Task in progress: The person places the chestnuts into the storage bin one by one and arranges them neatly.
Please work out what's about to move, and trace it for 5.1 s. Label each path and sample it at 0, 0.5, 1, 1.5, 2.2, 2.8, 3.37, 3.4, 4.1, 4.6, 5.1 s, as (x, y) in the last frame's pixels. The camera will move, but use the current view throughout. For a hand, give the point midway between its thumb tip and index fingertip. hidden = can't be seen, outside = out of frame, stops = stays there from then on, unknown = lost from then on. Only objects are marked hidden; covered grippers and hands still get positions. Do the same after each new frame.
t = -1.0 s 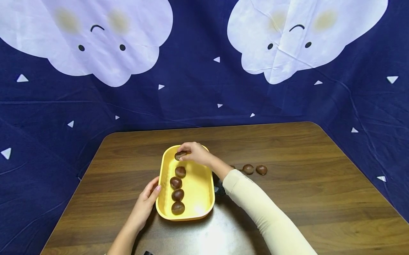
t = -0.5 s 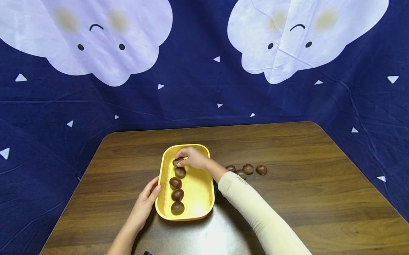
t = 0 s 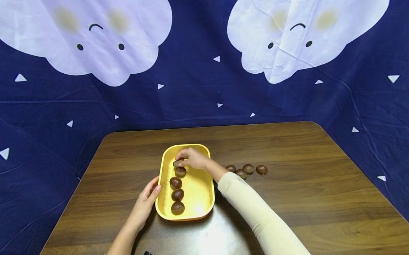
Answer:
brown chestnut: (262, 169) (262, 169) (262, 169) (262, 169) (262, 169) (262, 169) (261, 168) (261, 169) (260, 168) (249, 160) (228, 161)
right hand: (177, 163) (178, 160) (182, 153) (202, 150) (238, 157) (259, 163) (260, 168) (260, 168) (259, 165) (248, 160) (226, 161)

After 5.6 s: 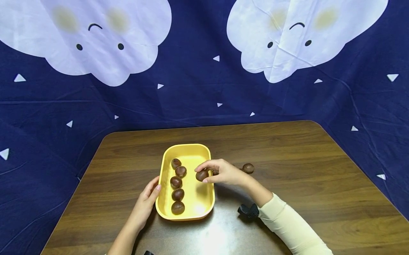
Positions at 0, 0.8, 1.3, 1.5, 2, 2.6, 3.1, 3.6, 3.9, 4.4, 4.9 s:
brown chestnut: (202, 175) (191, 201) (194, 204) stops
right hand: (201, 177) (190, 206) (193, 207) (191, 207) (183, 200) (192, 180) (217, 166) (239, 161) (246, 163) (247, 168) (247, 167)

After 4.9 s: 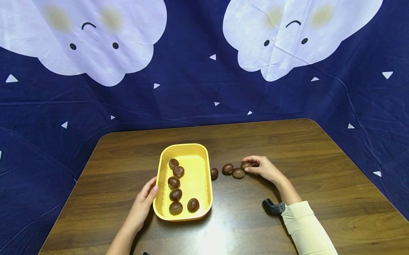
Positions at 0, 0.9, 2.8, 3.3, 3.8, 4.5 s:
brown chestnut: (246, 166) (237, 159) (190, 193) stops
right hand: (245, 166) (236, 159) (188, 195) (188, 194) (192, 182) (213, 166)

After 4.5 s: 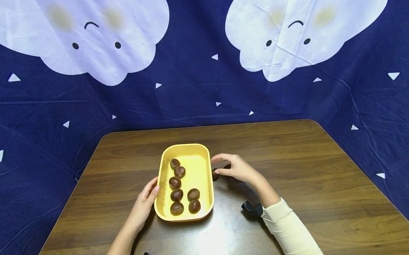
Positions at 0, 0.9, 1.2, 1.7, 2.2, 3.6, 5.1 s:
brown chestnut: hidden (240, 173) (240, 174) (241, 172) (238, 167) (198, 171) (191, 185)
right hand: (214, 167) (237, 173) (237, 174) (238, 172) (235, 167) (197, 171) (187, 183)

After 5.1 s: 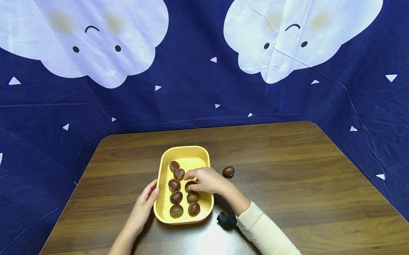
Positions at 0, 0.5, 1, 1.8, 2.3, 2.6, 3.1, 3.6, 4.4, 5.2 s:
brown chestnut: (228, 171) (228, 171) (228, 171) (227, 170) (223, 159) (215, 156) (195, 166) (191, 175) (197, 160) (197, 160)
right hand: (187, 184) (192, 174) (211, 161) (226, 172) (221, 161) (212, 157) (192, 168) (189, 176) (192, 171) (213, 166)

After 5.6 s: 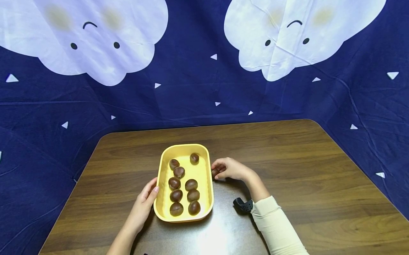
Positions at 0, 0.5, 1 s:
brown chestnut: (215, 173) (218, 168) (218, 158)
right hand: (214, 175) (217, 168) (217, 159)

